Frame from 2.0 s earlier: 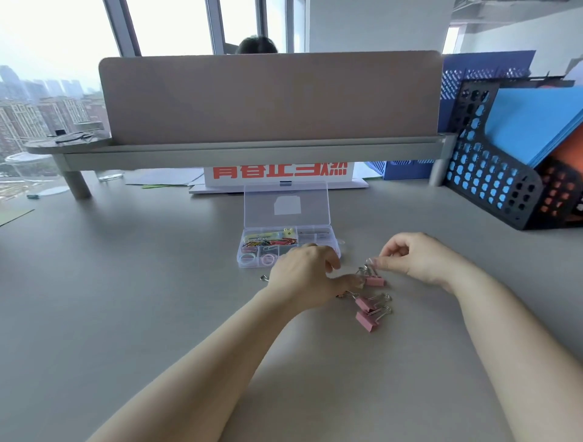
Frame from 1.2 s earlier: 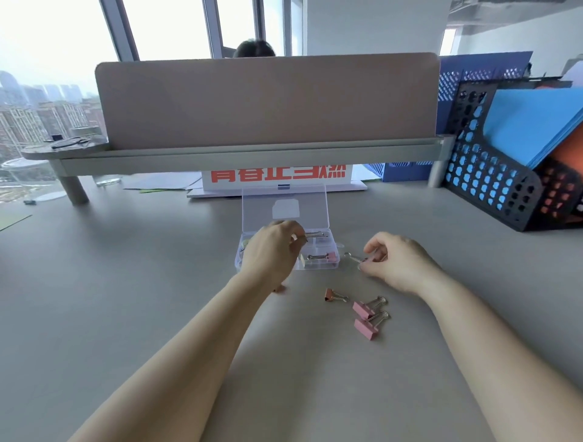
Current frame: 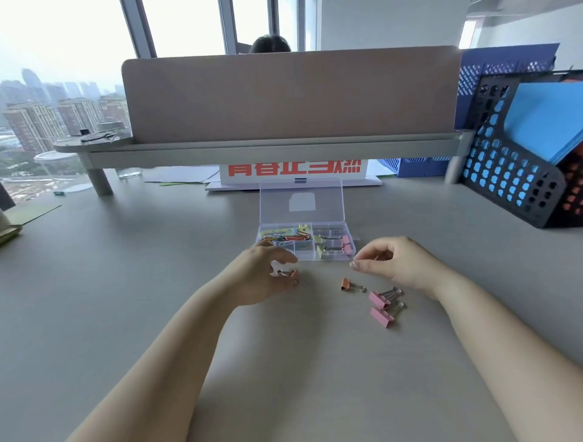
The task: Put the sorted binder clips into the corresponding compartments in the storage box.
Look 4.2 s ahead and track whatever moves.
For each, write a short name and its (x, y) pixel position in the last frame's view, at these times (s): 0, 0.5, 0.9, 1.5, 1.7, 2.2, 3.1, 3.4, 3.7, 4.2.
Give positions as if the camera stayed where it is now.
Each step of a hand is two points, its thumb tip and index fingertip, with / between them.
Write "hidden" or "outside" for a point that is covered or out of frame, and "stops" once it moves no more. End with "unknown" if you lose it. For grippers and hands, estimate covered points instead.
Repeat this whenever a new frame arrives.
small orange binder clip: (291, 274) (291, 255) (281, 216) (292, 229) (293, 229) (295, 234) (297, 237) (297, 237) (282, 231) (275, 229)
small orange binder clip: (347, 284) (339, 260) (322, 218) (316, 231) (309, 234) (305, 235) (305, 238) (306, 239) (304, 241) (298, 248)
left hand: (299, 279)/(298, 260) (302, 256)/(296, 251) (291, 219)/(282, 214) (295, 235)/(298, 227) (295, 236)/(297, 228) (291, 232)/(293, 224) (294, 238)/(300, 237) (294, 238)/(301, 236) (282, 231)/(287, 229) (274, 233)/(279, 229)
right hand: (349, 265)/(352, 262) (331, 271)/(337, 257) (314, 227)/(316, 219) (315, 234)/(319, 223) (312, 236)/(311, 229) (314, 239)/(307, 235) (311, 240)/(301, 235) (312, 238)/(303, 237) (307, 241)/(303, 239) (292, 249)/(296, 238)

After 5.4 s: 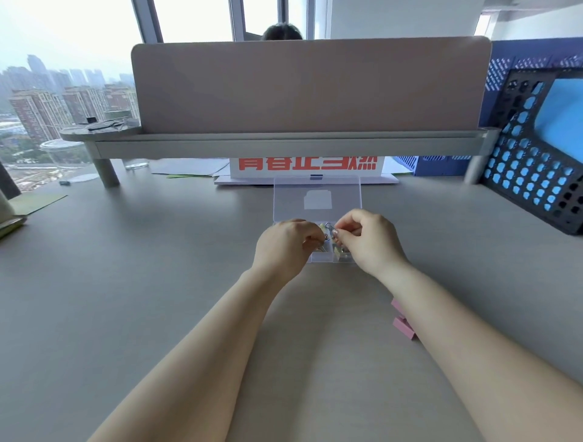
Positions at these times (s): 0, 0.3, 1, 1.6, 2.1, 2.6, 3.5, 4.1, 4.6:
pink binder clip: (397, 305) (397, 305) (397, 305) (397, 305) (404, 302) (414, 245) (398, 247) (360, 238) (356, 237)
pink binder clip: (404, 328) (404, 328) (404, 328) (404, 328) (398, 314) (327, 242) (345, 250) stops
small orange binder clip: (335, 234) (327, 235) (317, 245) (322, 248) stops
left hand: (316, 237)/(324, 238) (316, 237)/(326, 238) (309, 247)/(322, 243) (350, 263)/(356, 257) (405, 316)/(391, 302) (341, 241)/(336, 237) (351, 248)/(354, 243) (321, 238)/(325, 232) (302, 231)/(299, 221)
right hand: (339, 230)/(336, 230) (335, 234)/(331, 232) (326, 241)/(317, 244) (373, 255)/(363, 252) (394, 301)/(386, 292) (403, 221)/(395, 223) (386, 229)/(387, 229) (354, 235)/(357, 234) (383, 234)/(357, 228)

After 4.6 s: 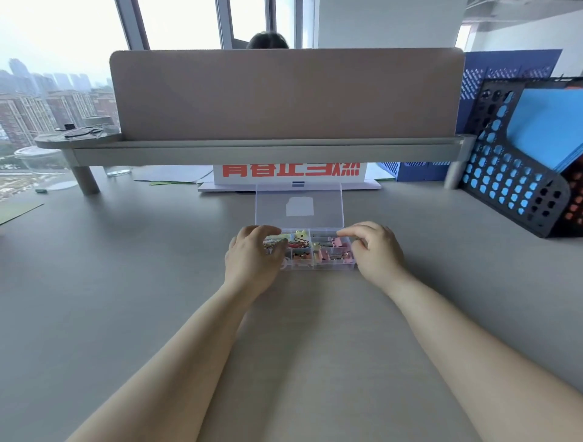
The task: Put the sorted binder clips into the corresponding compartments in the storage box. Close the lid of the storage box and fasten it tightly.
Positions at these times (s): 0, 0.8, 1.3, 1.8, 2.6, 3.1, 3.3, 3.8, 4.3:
clear plastic storage box: (303, 247) (303, 247) (303, 248) (303, 250) (302, 252) (302, 251) (304, 242) (301, 214) (301, 213)
left hand: (282, 238)/(280, 228) (236, 201)/(242, 211) (235, 186)/(260, 192) (254, 250)/(271, 246) (263, 256)/(275, 252) (256, 262)/(263, 257) (257, 249)/(263, 246) (259, 221)/(266, 215) (257, 221)/(266, 214)
right hand: (363, 240)/(338, 235) (359, 205)/(353, 203) (366, 187)/(345, 191) (345, 250)/(338, 251) (304, 263)/(321, 251) (327, 273)/(334, 259) (345, 255)/(342, 247) (345, 221)/(341, 221) (344, 220)/(340, 219)

